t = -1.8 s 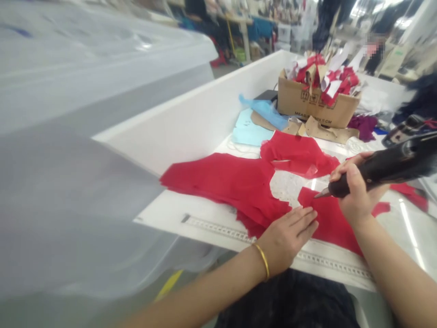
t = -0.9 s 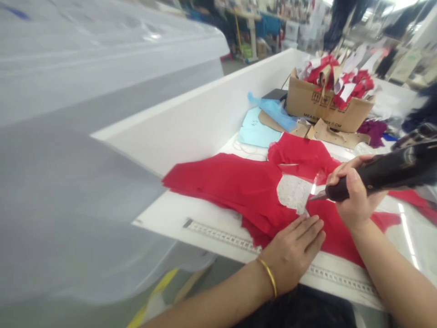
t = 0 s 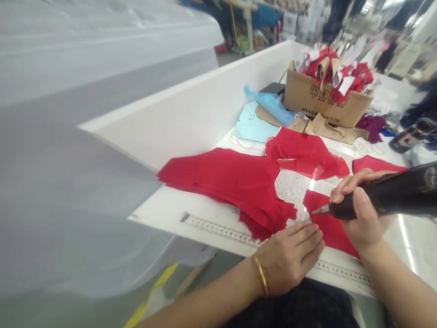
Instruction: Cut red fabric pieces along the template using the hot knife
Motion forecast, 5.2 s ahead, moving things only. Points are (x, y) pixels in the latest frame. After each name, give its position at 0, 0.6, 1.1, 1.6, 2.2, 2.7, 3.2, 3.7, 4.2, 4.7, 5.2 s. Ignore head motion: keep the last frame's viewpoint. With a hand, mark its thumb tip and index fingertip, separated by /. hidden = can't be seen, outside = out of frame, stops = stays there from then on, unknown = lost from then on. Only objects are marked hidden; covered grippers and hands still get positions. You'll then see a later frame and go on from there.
black hot knife: (386, 196) (406, 209) (403, 169) (408, 170) (422, 173) (436, 182) outside outside outside outside outside
left hand: (316, 251)/(324, 245) (315, 255)/(324, 250) (322, 227)/(327, 218) (327, 227)/(328, 213) (334, 228)/(337, 215) (349, 233)/(352, 222) (363, 242)/(366, 233) (360, 240)/(368, 234) (370, 241)/(379, 233) stops
right hand: (354, 187)/(364, 182) (380, 195)/(392, 184) (366, 163)/(374, 159) (370, 165)/(382, 159) (383, 165)/(389, 163) (401, 174)/(409, 169) (409, 181)/(425, 175) (420, 181)/(435, 175) (424, 178)/outside (429, 178)/outside outside

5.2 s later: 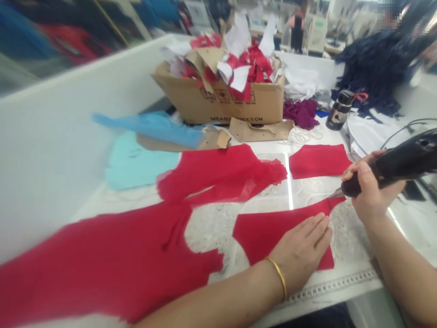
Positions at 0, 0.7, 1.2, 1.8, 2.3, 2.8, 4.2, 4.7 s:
black hot knife: (392, 165) (402, 162) (414, 169) outside stops
red fabric piece: (281, 231) (281, 231) (298, 237) (280, 261) (211, 240) (128, 261) (88, 260) (88, 260)
red fabric piece: (318, 161) (318, 161) (318, 161) (318, 161) (318, 161) (318, 161) (326, 164) (326, 167)
left hand: (319, 245)/(331, 229) (321, 243)/(331, 231) (261, 209)/(262, 207) (247, 252)/(233, 264) (98, 241)/(122, 240) outside (300, 188)/(295, 198) (295, 184)/(292, 191)
right hand: (358, 162)/(367, 157) (367, 158)/(375, 161) unknown

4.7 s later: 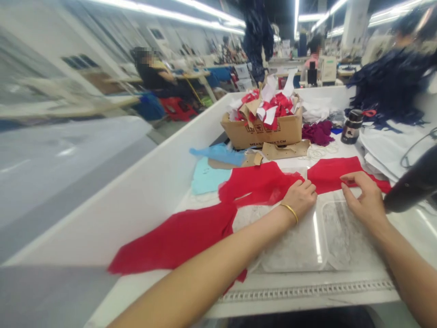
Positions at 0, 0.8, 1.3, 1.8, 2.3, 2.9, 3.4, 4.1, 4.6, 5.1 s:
red fabric piece: (337, 175) (311, 223) (303, 223) (294, 231) (282, 245) (282, 245) (282, 245) hidden hidden hidden
sheer red fabric piece: (258, 185) (258, 185) (258, 185) (258, 185) (264, 188) (268, 197) (292, 224) (299, 226) (307, 223) (308, 222)
left hand: (312, 191)/(310, 198) (259, 255)/(274, 244) (328, 282)/(320, 236) (303, 244)/(301, 230) (256, 212)/(259, 210) (245, 205)/(246, 207) (285, 224)/(270, 210) (255, 237)/(258, 245) (289, 238)/(288, 239) (278, 217)/(280, 222)
right hand: (344, 183)/(341, 181) (337, 192)/(332, 189) (363, 237)/(356, 233) (314, 207)/(309, 210) (298, 186)/(298, 187) (297, 190)/(297, 190) (303, 210)/(319, 208) (348, 231)/(351, 227) (349, 231)/(350, 225) (347, 227)/(350, 226)

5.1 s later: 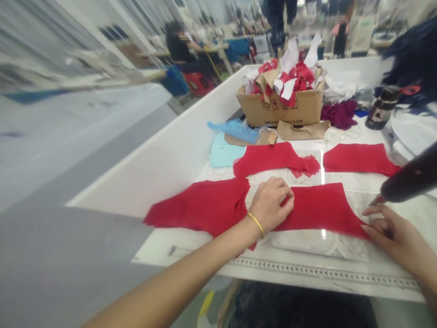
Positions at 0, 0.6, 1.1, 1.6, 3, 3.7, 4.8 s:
black hot knife: (412, 177) (412, 177) (412, 177) (412, 177) outside outside (402, 137)
sheer red fabric piece: (320, 208) (318, 208) (311, 204) stops
left hand: (289, 198)/(290, 203) (293, 206)/(295, 211) (332, 252)/(325, 210) (340, 254)/(335, 212) (391, 307)/(387, 247) (363, 274)/(361, 227) (349, 247)/(340, 207)
right hand: (362, 219)/(364, 219) (364, 220)/(364, 219) (362, 220)/(366, 220) (375, 225)/(375, 221) (425, 190)/outside outside (356, 143)/(371, 133)

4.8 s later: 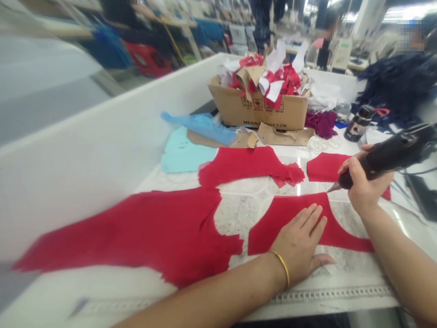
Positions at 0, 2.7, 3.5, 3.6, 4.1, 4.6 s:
black hot knife: (389, 157) (307, 202) (318, 154) (319, 158) (320, 176) (315, 182)
right hand: (348, 158)/(361, 150) (252, 205)/(267, 186) (274, 164)/(286, 158) (273, 168)/(285, 160) (264, 188)/(277, 172) (260, 191)/(276, 175)

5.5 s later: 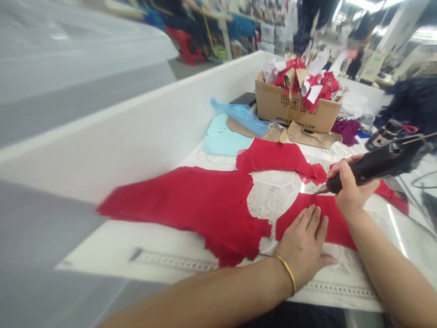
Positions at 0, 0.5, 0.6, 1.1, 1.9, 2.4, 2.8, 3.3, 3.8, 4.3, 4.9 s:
black hot knife: (374, 164) (385, 168) (391, 170) (401, 174) (371, 225) (373, 228) (380, 227) (405, 230) (407, 228) (427, 236) outside
left hand: (339, 262)/(326, 217) (339, 262)/(326, 218) (340, 261)/(326, 218) (331, 239)/(325, 213) (314, 211)/(322, 211) (311, 211)/(321, 207) (310, 210)/(322, 205) (310, 235)/(337, 229) (312, 231)/(337, 227) (315, 245)/(345, 235) (312, 243)/(345, 233)
right hand: (341, 162)/(353, 159) (352, 163)/(362, 162) (359, 164)/(370, 161) (370, 166)/(381, 166) (322, 224)/(334, 205) (340, 219)/(351, 206) (345, 219)/(359, 211) (381, 221)/(393, 207) (375, 220)/(392, 213) (405, 223)/(420, 208) (420, 226)/outside

